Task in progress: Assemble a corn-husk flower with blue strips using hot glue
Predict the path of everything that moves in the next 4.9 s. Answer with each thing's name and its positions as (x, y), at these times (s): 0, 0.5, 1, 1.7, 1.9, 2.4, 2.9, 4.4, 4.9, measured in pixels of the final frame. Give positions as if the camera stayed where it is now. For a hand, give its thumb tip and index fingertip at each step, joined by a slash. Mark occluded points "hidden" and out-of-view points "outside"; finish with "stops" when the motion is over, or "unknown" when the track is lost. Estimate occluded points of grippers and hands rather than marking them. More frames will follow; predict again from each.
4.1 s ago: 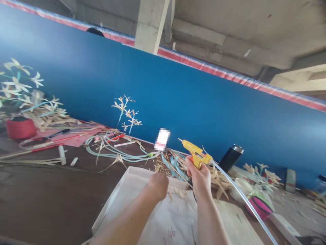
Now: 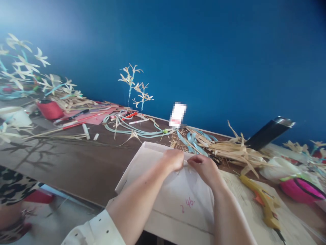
thin stick: hidden (180, 156) (181, 158) (184, 158) (183, 158) (187, 153) (183, 144) (184, 138) (183, 135)
small corn-husk petal: (186, 161) (194, 156) (188, 154) (190, 153) (189, 152) (189, 153) (198, 135) (187, 136) (187, 135)
left hand: (180, 165)/(181, 163) (183, 155)/(182, 154) (184, 157)/(185, 156) (191, 157)/(189, 153) (189, 156)/(189, 153) (188, 154)/(188, 152) (182, 145)/(181, 147) (185, 135)/(182, 137) (185, 132)/(183, 136)
right hand: (191, 161)/(190, 163) (197, 153)/(196, 154) (191, 151)/(190, 151) (192, 151)/(192, 151) (192, 151)/(193, 150) (193, 150)/(193, 149) (201, 132)/(202, 132) (191, 134)/(190, 133) (191, 134)/(191, 132)

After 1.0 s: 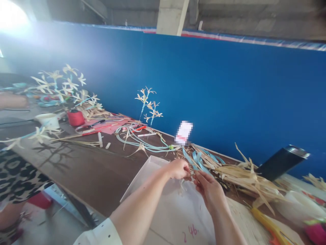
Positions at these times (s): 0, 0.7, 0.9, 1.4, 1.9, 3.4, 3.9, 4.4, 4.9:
thin stick: (185, 178) (188, 178) (187, 178) (192, 173) (188, 163) (189, 157) (188, 154) (188, 153) (191, 155)
small corn-husk petal: (193, 174) (194, 173) (194, 172) (194, 173) (203, 155) (192, 155) (192, 154) (192, 154) (195, 154)
left hand: (189, 177)/(189, 176) (196, 178)/(193, 173) (194, 177)/(193, 173) (192, 174)/(192, 172) (187, 164)/(186, 165) (191, 154)/(187, 155) (190, 151)/(188, 154) (190, 154)/(189, 156) (191, 156)/(189, 157)
right hand: (195, 171)/(195, 171) (197, 171)/(197, 171) (197, 171)/(197, 171) (198, 171)/(198, 169) (206, 153)/(207, 153) (196, 154)/(195, 152) (196, 153)/(196, 151) (192, 154)/(192, 156) (198, 153)/(197, 155)

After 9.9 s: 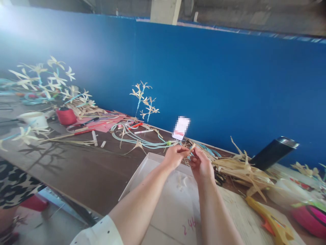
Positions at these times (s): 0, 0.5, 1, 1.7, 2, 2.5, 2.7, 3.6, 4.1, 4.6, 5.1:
small corn-husk petal: (193, 147) (196, 147) (194, 147) (193, 147) (193, 146) (191, 147) (192, 148) (193, 152) (193, 152) (198, 151) (198, 183)
left hand: (191, 152)/(190, 152) (191, 154)/(190, 154) (190, 152)/(189, 152) (190, 151)/(189, 152) (190, 151)/(189, 152) (190, 151)/(188, 153) (190, 152)/(189, 154) (192, 155)/(190, 154) (192, 155)/(190, 154) (190, 154)/(189, 154) (185, 156)/(187, 156)
right hand: (196, 149)/(195, 147) (198, 148)/(197, 146) (197, 149)/(196, 147) (195, 150)/(194, 148) (194, 151)/(193, 149) (194, 150)/(192, 150) (194, 149)/(194, 153) (195, 149)/(195, 154) (194, 149)/(195, 154) (200, 149)/(201, 145) (194, 156)/(191, 152)

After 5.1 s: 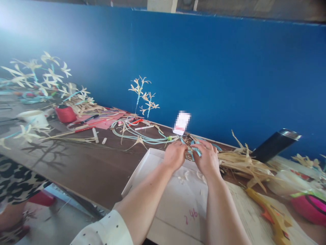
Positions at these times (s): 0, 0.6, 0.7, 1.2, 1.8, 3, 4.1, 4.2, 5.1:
small corn-husk petal: hidden (198, 145) (198, 144) (197, 143) (196, 144) (196, 144) (205, 180) stops
left hand: (186, 150)/(189, 151) (187, 146)/(186, 146) (189, 146)/(188, 146) (192, 147)/(190, 147) (193, 148)/(190, 146) (193, 149)/(191, 148) (190, 151)/(192, 151) (190, 151)/(193, 151) (188, 146)/(187, 146)
right hand: (195, 151)/(192, 146) (198, 145)/(199, 146) (198, 145)/(199, 145) (197, 144)/(197, 145) (196, 144)/(197, 145) (197, 144)/(197, 145) (202, 153)/(195, 143) (201, 154)/(194, 144) (195, 147)/(195, 147)

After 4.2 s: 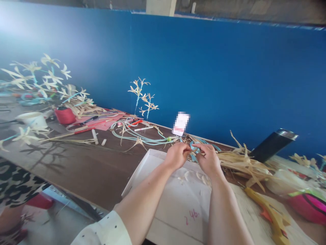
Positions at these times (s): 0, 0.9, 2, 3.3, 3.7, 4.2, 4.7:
thin stick: (191, 151) (186, 145) (190, 149) stops
left hand: (189, 152)/(192, 152) (187, 147)/(186, 146) (193, 150)/(190, 146) (191, 149)/(190, 149) stops
right hand: (200, 154)/(193, 145) (194, 147)/(194, 148) (197, 144)/(196, 146) (198, 143)/(195, 144) (196, 144)/(193, 145) (194, 146)/(193, 148) (193, 146)/(193, 149)

